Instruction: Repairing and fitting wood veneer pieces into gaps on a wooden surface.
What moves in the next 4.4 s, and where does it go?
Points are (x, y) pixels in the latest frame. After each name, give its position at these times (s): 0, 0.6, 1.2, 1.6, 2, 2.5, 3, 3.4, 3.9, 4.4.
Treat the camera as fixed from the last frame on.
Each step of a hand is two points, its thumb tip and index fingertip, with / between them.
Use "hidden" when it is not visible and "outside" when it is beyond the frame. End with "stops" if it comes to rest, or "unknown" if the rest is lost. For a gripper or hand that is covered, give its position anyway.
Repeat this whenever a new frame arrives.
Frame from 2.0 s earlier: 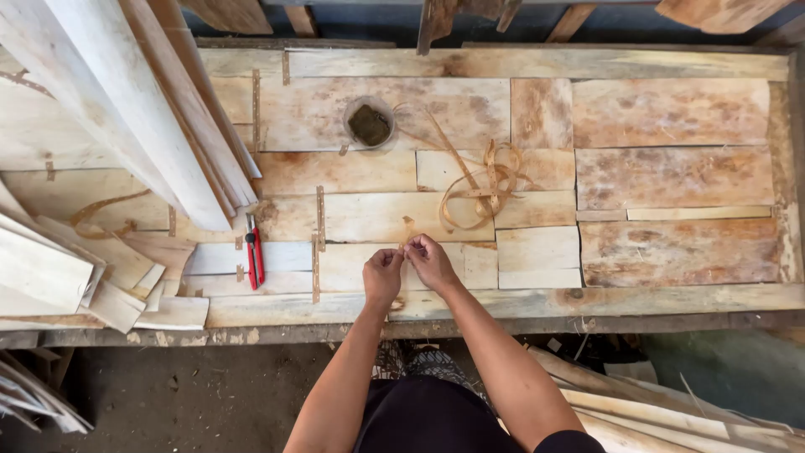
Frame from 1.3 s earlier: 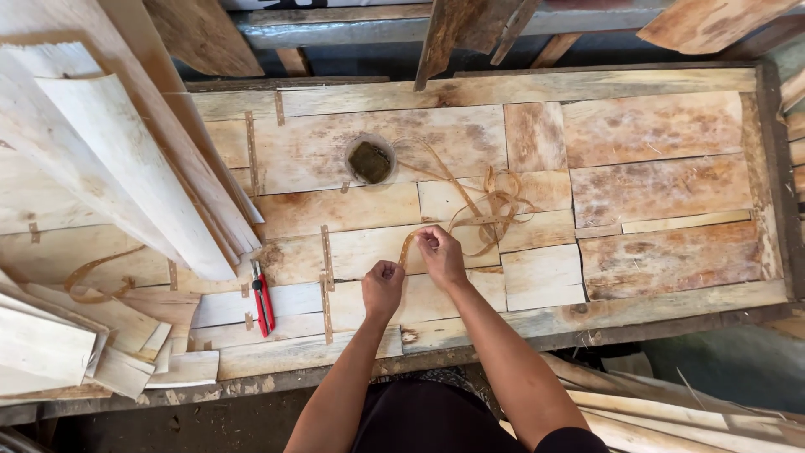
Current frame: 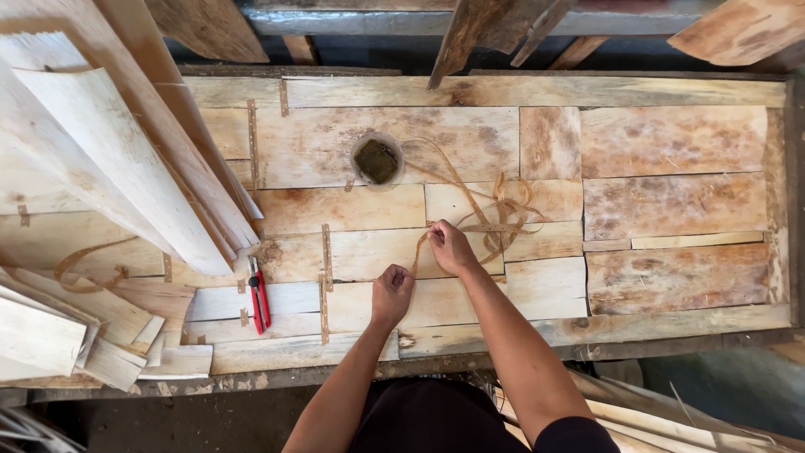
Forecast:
long curled brown paper tape: (493, 216) (493, 210) (496, 205) (498, 205) stops
left hand: (410, 277)/(409, 279) (415, 263)/(415, 269) (420, 251)/(419, 251) (426, 251)/(423, 248) (423, 249)/(421, 249) (422, 233)/(425, 241) (427, 226)/(429, 235) stops
right hand: (428, 234)/(431, 233) (434, 219)/(436, 220) (422, 209)/(427, 207) (425, 205)/(429, 203) (429, 198)/(431, 192) (432, 185)/(435, 183) (423, 177)/(427, 177) (422, 178)/(425, 176) (422, 179)/(426, 175) (420, 179)/(429, 171)

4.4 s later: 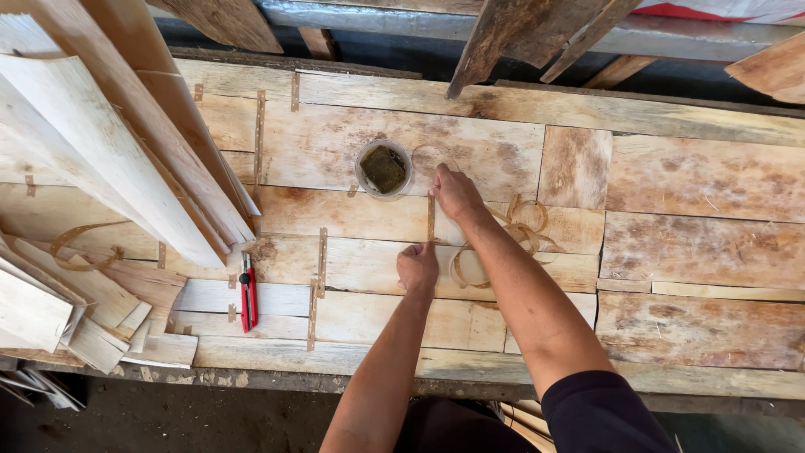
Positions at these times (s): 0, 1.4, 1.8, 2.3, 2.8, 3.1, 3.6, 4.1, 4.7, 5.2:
left hand: (431, 241)/(429, 248) (414, 231)/(414, 198) stops
right hand: (430, 190)/(440, 183) (436, 187)/(438, 180) (430, 242)/(437, 222) (427, 240)/(431, 225) (424, 245)/(421, 219) (426, 243)/(423, 222) (427, 246)/(425, 235) stops

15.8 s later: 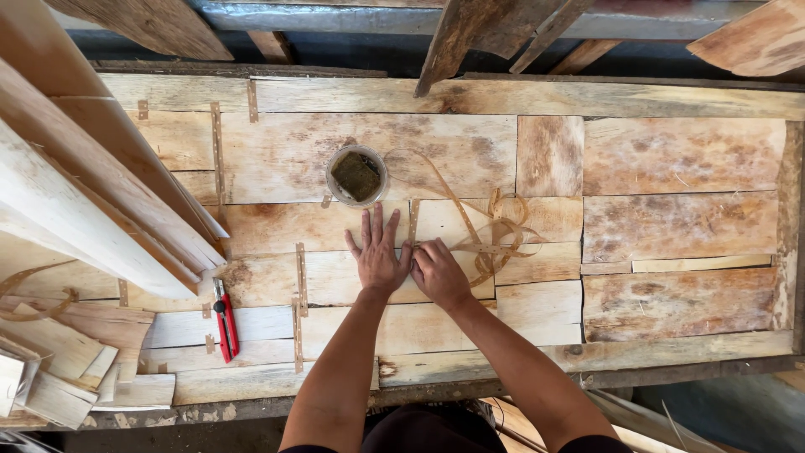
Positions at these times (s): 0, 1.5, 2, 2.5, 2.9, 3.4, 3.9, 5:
left hand: (409, 242)/(397, 211) (408, 245)/(397, 211) (409, 258)/(399, 211) stops
right hand: (412, 265)/(413, 253) (413, 205)/(417, 205) (411, 204)/(417, 203) (407, 202)/(413, 203) (410, 201)/(413, 204) (413, 209)/(417, 211) (414, 195)/(421, 196) (411, 189)/(416, 193)

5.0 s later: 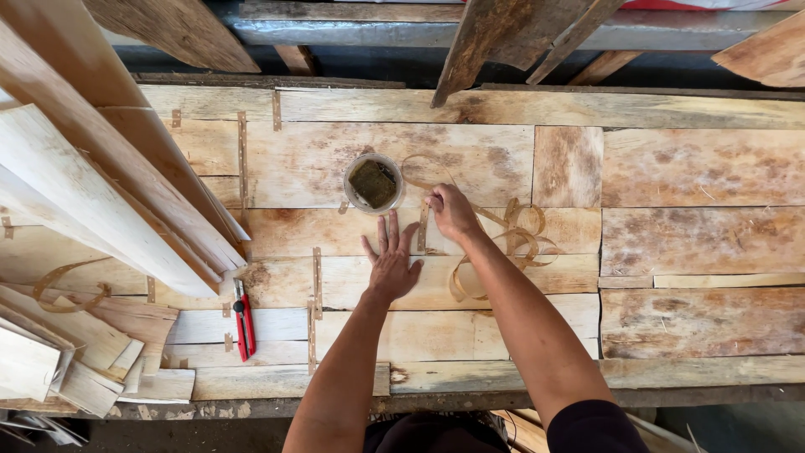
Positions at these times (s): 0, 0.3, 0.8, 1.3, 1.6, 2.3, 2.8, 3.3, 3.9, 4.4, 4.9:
left hand: (419, 263)/(416, 223) (420, 264)/(422, 229) (418, 261)/(415, 240) (415, 256)/(416, 241) (418, 253)/(419, 246) stops
right hand: (428, 197)/(433, 201) (426, 196)/(432, 199) (426, 197)/(430, 199) (429, 200)/(434, 200) (428, 197)/(434, 199) (422, 196)/(428, 196) (422, 195)/(427, 196) (419, 197)/(426, 196) (419, 197)/(427, 195) (419, 197)/(433, 191) (417, 211)/(430, 194)

